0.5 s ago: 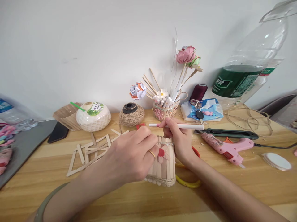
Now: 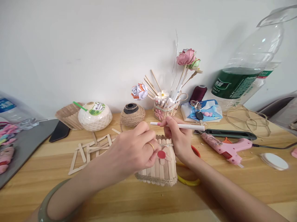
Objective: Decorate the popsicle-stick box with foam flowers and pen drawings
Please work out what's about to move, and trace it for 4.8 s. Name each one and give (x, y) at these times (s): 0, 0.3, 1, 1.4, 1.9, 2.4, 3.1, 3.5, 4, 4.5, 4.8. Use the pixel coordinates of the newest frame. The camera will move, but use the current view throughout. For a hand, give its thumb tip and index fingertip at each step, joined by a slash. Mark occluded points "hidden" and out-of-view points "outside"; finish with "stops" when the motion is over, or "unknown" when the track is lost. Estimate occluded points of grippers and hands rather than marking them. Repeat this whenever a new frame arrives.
popsicle-stick box with flower: (159, 165) (160, 163) (154, 159) (155, 160) (155, 161) (156, 164) stops
white pen with pink tip: (178, 126) (179, 126) (179, 126) (179, 126) (178, 127) (208, 108) (182, 91) (177, 93) hidden hidden hidden
left hand: (156, 144)/(152, 150) (154, 150)/(152, 159) (140, 125)/(149, 131) (153, 146)/(156, 138) (154, 148)/(157, 142) (158, 151)/(158, 146) (157, 150)/(158, 149) (157, 150)/(158, 148) (156, 150)/(158, 149) (157, 149)/(159, 146) (157, 149)/(159, 145)
right hand: (167, 115)/(162, 128) (167, 115)/(162, 127) (167, 116)/(164, 130) (167, 116)/(163, 129) (166, 117)/(162, 130) (192, 101)/(194, 106) (177, 91)/(178, 94) (175, 92)/(176, 90) (166, 100)/(168, 95) (168, 92)/(165, 86) (192, 64)/(185, 62)

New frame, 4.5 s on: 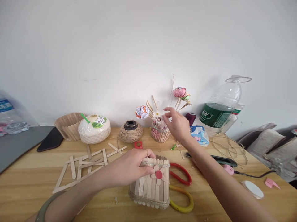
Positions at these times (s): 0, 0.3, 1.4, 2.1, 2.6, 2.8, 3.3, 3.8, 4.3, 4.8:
popsicle-stick box with flower: (151, 184) (150, 183) (150, 184) (151, 190) (152, 188) (152, 188) (152, 190) (150, 194) (151, 185) (150, 183)
white pen with purple tip and green band: hidden (176, 109) (204, 127) (166, 163) (211, 152) (190, 153) (189, 163) (186, 156) (209, 157) (193, 186)
clear pen cap: hidden hidden hidden hidden (186, 168) (165, 168) (161, 163) (158, 162) (154, 153) (151, 152)
left hand: (153, 168)/(155, 165) (153, 168)/(155, 164) (159, 160)/(161, 152) (161, 165)/(161, 161) (156, 158)/(161, 152) (160, 164)/(162, 156) (164, 166)/(161, 164) (162, 164)/(158, 168) (151, 151)/(155, 153) (149, 149)/(154, 155)
right hand: (165, 116)/(163, 111) (184, 101)/(179, 98) (197, 125)/(191, 127) (171, 164)/(169, 174) (202, 141)/(185, 151) (188, 141)/(177, 154) (166, 148)/(172, 166) (173, 139)/(180, 158) (193, 147)/(187, 159) (163, 162)/(172, 178)

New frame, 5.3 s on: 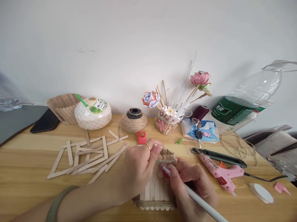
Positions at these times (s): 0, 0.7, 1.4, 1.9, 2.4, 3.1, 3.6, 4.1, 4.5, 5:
right hand: (170, 168)/(180, 188) (171, 168)/(179, 189) (172, 169)/(181, 192) (176, 167)/(184, 188) (170, 169)/(178, 190) (169, 167)/(177, 188) (169, 167)/(178, 188) (174, 166)/(182, 188) stops

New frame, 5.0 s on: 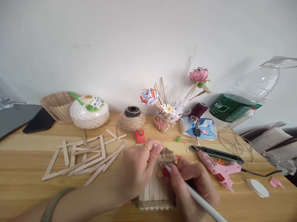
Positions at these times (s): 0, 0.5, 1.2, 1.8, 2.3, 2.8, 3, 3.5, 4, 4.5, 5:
white pen with purple tip and green band: (197, 197) (205, 200) (203, 201) (207, 201) (206, 200) (209, 202) (210, 203) (212, 203) (212, 205) (211, 206) (245, 208)
right hand: (172, 165)/(181, 187) (182, 165)/(190, 190) (179, 167)/(187, 191) (183, 162)/(190, 189) (183, 164)/(190, 188) (185, 164)/(191, 188) (185, 165)/(192, 188) (185, 163)/(193, 187) (185, 165)/(193, 189) (184, 166)/(191, 191) (196, 164)/(200, 186)

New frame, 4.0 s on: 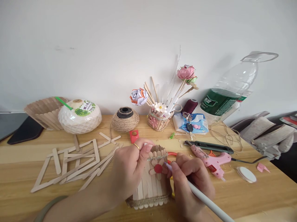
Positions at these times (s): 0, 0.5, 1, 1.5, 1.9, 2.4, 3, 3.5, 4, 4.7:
white pen with purple tip and green band: (200, 195) (198, 196) (228, 194) (199, 203) (199, 201) (199, 201) (198, 201) (202, 202) (203, 204) (203, 205)
right hand: (175, 160)/(183, 182) (174, 161)/(181, 184) (184, 158)/(189, 179) (176, 172)/(185, 193) (172, 170)/(181, 188) (175, 170)/(183, 190) (173, 169)/(182, 189) (178, 170)/(186, 191) (179, 170)/(188, 193) (178, 171)/(187, 194)

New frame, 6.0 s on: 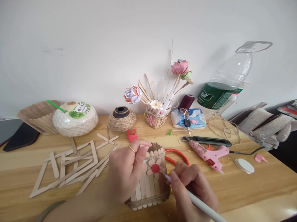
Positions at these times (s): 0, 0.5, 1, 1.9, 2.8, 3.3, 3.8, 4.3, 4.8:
white pen with purple tip and green band: (196, 200) (191, 200) (192, 199) (186, 202) (182, 201) (182, 200) (185, 202) (188, 202) (187, 199)
right hand: (172, 170)/(182, 193) (166, 172)/(177, 193) (169, 171)/(179, 193) (168, 175)/(177, 195) (162, 175)/(171, 197) (163, 174)/(172, 195) (163, 176)/(176, 199) (167, 175)/(178, 196) (165, 172)/(175, 191)

